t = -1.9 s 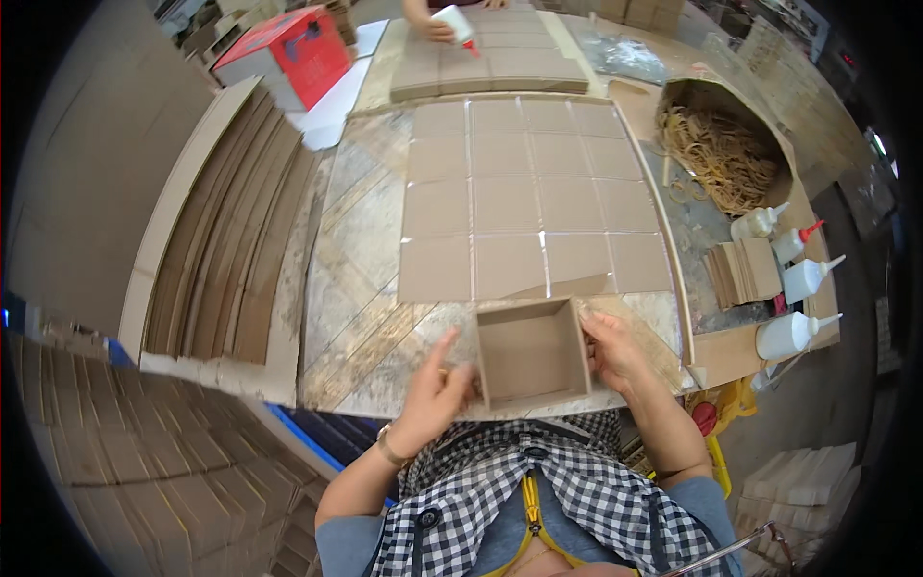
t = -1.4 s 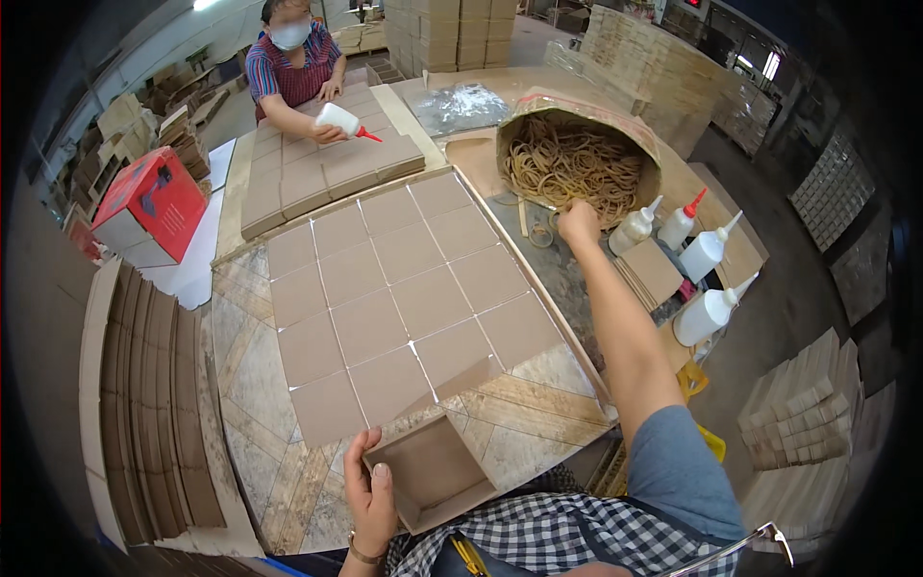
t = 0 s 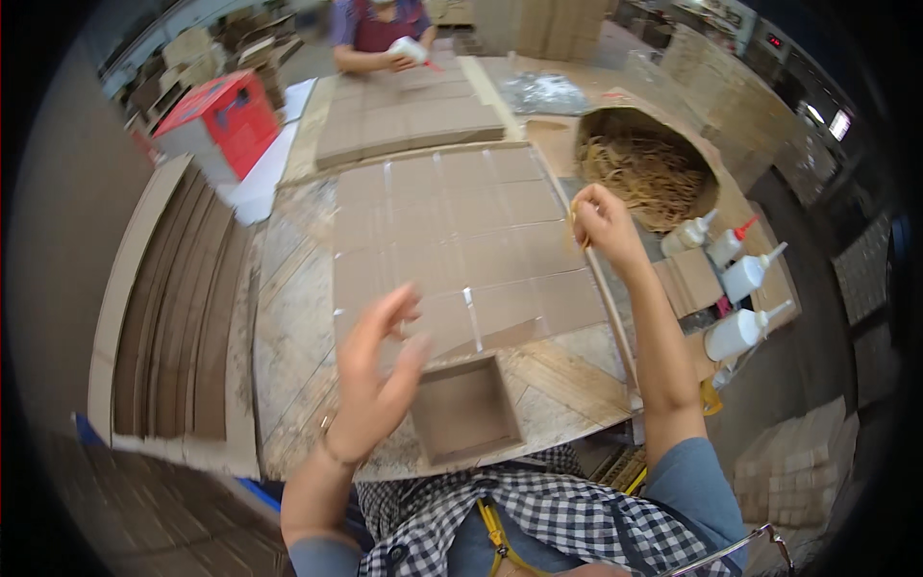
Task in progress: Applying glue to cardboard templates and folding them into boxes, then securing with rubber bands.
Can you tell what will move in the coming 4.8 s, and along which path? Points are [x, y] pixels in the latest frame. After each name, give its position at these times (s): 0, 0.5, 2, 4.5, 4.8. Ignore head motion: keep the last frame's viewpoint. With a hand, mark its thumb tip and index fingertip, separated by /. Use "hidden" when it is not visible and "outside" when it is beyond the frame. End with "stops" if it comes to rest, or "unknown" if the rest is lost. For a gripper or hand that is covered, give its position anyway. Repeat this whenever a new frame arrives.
open cardboard box: [464, 410] [464, 410] [308, 525] hidden hidden
yellow rubber band: [575, 231] [479, 448] [298, 506] hidden hidden
left hand: [420, 344]/[405, 285] [391, 463]/[398, 445] [339, 546]/[318, 531] [372, 379]/[369, 377] [358, 353]/[355, 345]
right hand: [577, 206]/[572, 209] [560, 403]/[557, 385] [345, 494]/[315, 455] [673, 272]/[690, 257] [682, 280]/[710, 268]

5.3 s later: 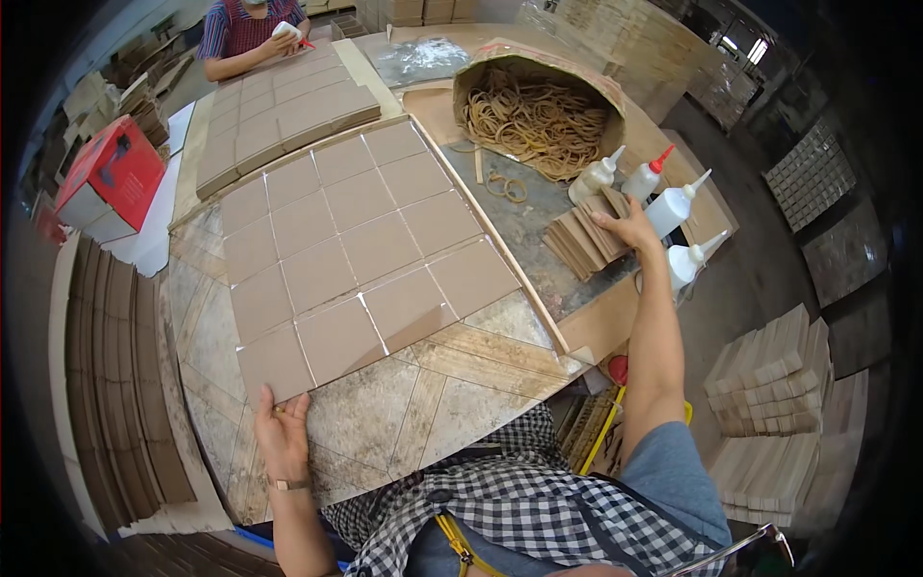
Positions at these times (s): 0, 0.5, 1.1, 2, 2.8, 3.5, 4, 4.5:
four-panel cardboard box wall strip: [372, 320] [370, 430] [366, 445] [340, 474] [333, 478] [322, 490] [354, 460] [400, 425]
square cardboard base panel: [611, 216] [606, 217] [625, 193] [337, 447] [322, 439] [312, 446] [343, 421] [367, 397]
left hand: [258, 385]/[272, 374] [284, 509]/[295, 493] [308, 510]/[335, 496] [317, 501]/[329, 491] [354, 494]/[307, 472] [349, 503]/[288, 465] [335, 497]/[310, 427] [369, 475]/[330, 409]
right hand: [593, 214]/[625, 197] [592, 226]/[615, 204] [684, 200]/[614, 159] [368, 462]/[350, 456] [345, 427]/[329, 424] [309, 447]/[293, 427] [534, 436]/[532, 434] [487, 423]/[482, 391]

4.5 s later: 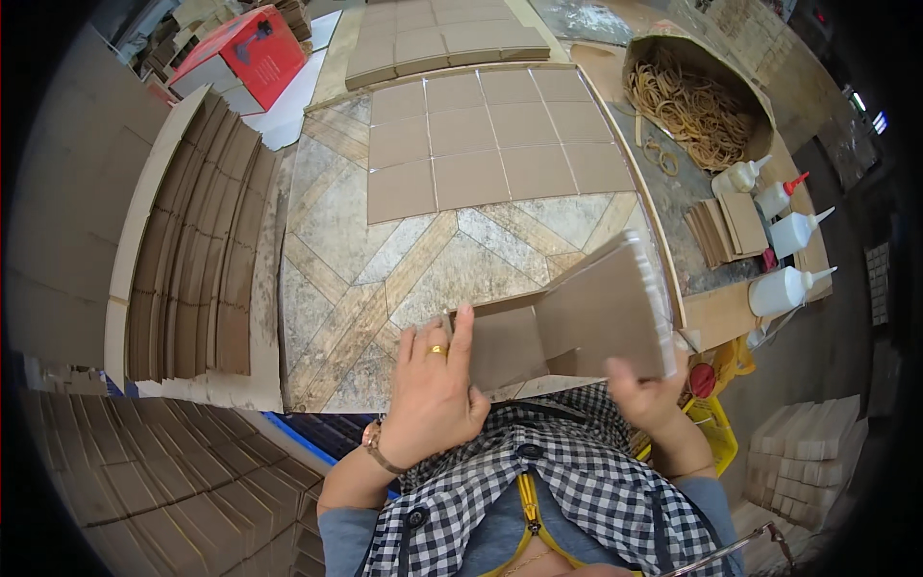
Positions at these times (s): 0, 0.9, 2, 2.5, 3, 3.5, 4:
four-panel cardboard box wall strip: [555, 329] [508, 339] [533, 346] [533, 346] [528, 347] [533, 342] [537, 345]
yellow rubber band: [666, 163] [666, 163] [666, 163] [672, 167] [673, 157] [595, 184] [549, 214]
left hand: [468, 388]/[464, 304] [471, 417]/[453, 338] [497, 404]/[490, 340] [475, 381]/[479, 345] [468, 379]/[474, 345] [457, 358]/[434, 300] [463, 340]/[450, 289]
right hand: [616, 362]/[623, 328] [518, 423]/[522, 359] [563, 321]/[556, 269] [683, 158]/[691, 159] [681, 150]/[681, 151] [598, 166]/[594, 149] [563, 189]/[545, 170]

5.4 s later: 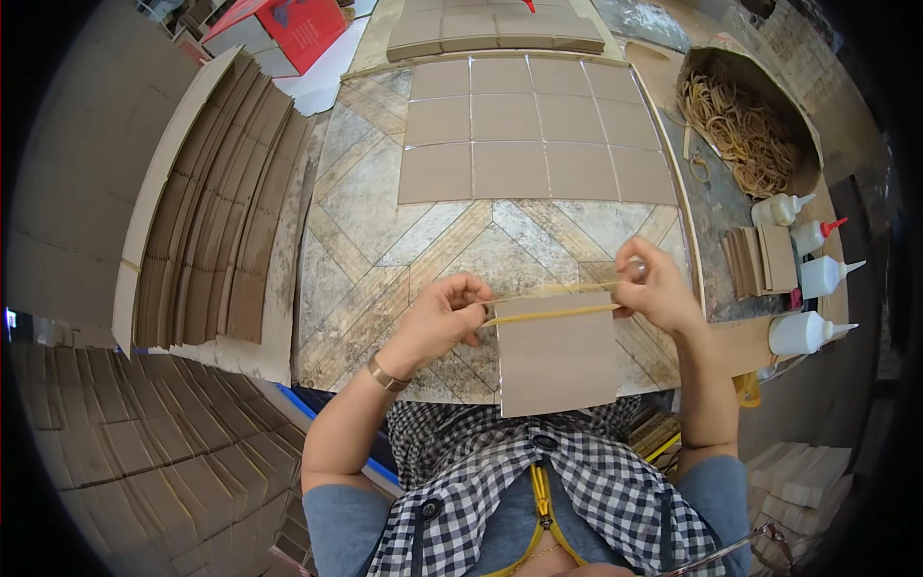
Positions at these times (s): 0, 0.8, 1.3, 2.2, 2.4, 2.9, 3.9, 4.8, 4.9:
four-panel cardboard box wall strip: [557, 355] [548, 331] [548, 344] [548, 343] [549, 341] [554, 326] [554, 326] [549, 290] [551, 289]
square cardboard base panel: hidden [548, 324] [547, 344] [548, 343] [549, 341] [554, 326] [553, 329] [548, 287] [550, 286]
yellow rubber band: [554, 307] [554, 356] [543, 286] [541, 287] [543, 285] hidden hidden hidden hidden
left hand: [483, 308]/[491, 296] [485, 353]/[495, 270] [472, 295]/[483, 260] [464, 315]/[475, 269] [487, 308]/[501, 267] [514, 282]/[527, 270] [561, 270]/[576, 249] [476, 304]/[473, 286] [488, 300]/[496, 272]
right hand: [615, 287]/[613, 272] [603, 347]/[606, 260] [605, 278]/[598, 273] [621, 308]/[606, 268] [624, 291]/[592, 251] [607, 297]/[581, 267] [583, 308]/[582, 256] [610, 244]/[590, 266] [618, 241]/[598, 251]

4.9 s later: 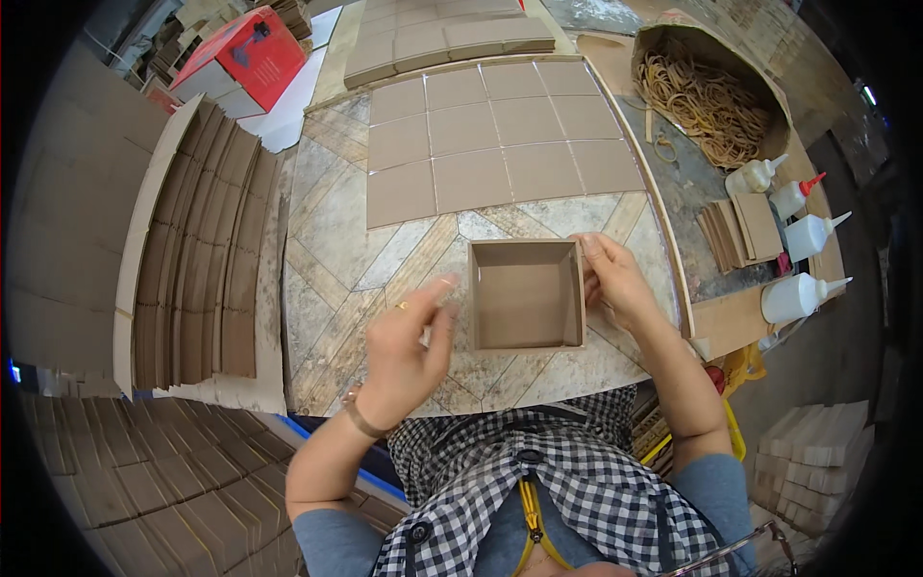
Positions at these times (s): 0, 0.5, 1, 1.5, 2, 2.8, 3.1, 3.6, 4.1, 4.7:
four-panel cardboard box wall strip: [526, 294] [536, 330] [540, 333] [534, 313] [532, 308] [529, 302] [537, 314] stops
square cardboard base panel: [525, 291] [524, 296] [523, 302] [521, 307] [522, 306] [526, 306] [534, 319] stops
yellow rubber band: [665, 149] [665, 149] [665, 149] [665, 149] [665, 149] [665, 149] [665, 149] [663, 154] [660, 138] [548, 378]
left hand: [455, 314]/[460, 285] [531, 340]/[531, 334] [536, 341]/[538, 329] [450, 280]/[448, 233] [473, 292]/[475, 248] [477, 310]/[459, 257] [481, 317]/[471, 265] [416, 301]/[401, 263] [431, 299]/[407, 251] [460, 383]/[463, 360]
right hand: [586, 237]/[569, 250] [580, 294]/[570, 266] [577, 300]/[570, 267] [615, 269]/[585, 238] [605, 273]/[568, 245] [607, 290]/[578, 239] [602, 297]/[578, 255] [673, 147]/[685, 151] [664, 134]/[664, 134] [633, 352]/[630, 321]

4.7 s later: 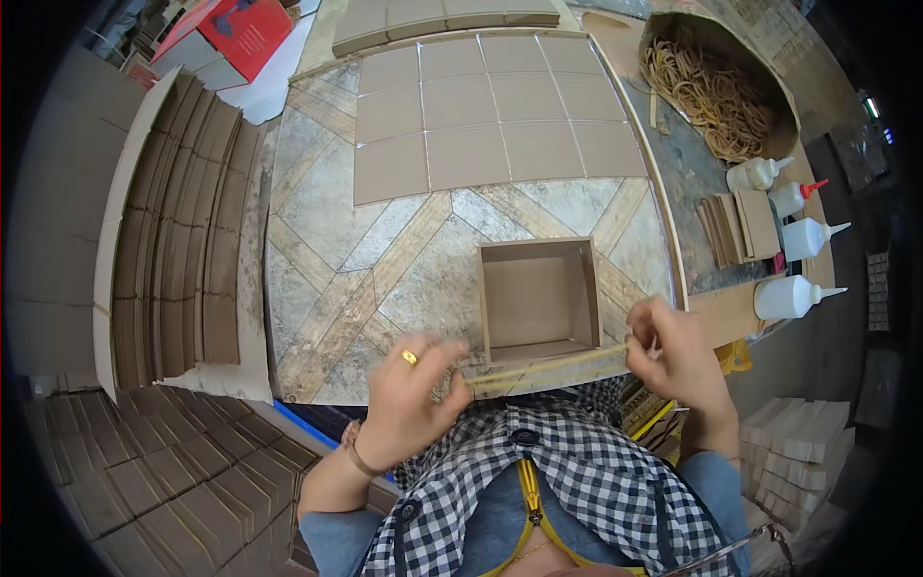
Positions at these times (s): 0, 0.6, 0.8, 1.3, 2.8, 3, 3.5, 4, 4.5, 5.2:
four-panel cardboard box wall strip: [538, 300] [538, 300] [538, 300] [537, 299] [390, 331] [354, 371] [400, 572] [397, 552] [357, 542] hidden
yellow rubber band: hidden hidden hidden hidden [332, 309] [290, 365] hidden hidden hidden hidden
yellow rubber band: [548, 369] [539, 254] [536, 248] [534, 242] [393, 329] [371, 370] hidden hidden hidden hidden
left hand: [456, 371]/[461, 348] [461, 267]/[473, 236] [469, 251]/[475, 250] [471, 282]/[476, 241] [343, 328]/[347, 296] [306, 386]/[301, 352] [427, 566]/[420, 566] [411, 534]/[408, 538] [377, 550]/[358, 562] [392, 202]/[382, 158]
right hand: [633, 345]/[633, 314] [606, 251]/[581, 238] [601, 255]/[574, 244] [591, 261]/[570, 232] [430, 409]/[420, 263] [440, 418]/[389, 284] [460, 264]/[421, 244] [464, 262]/[435, 235] [503, 274]/[478, 240] [718, 234]/[745, 207]

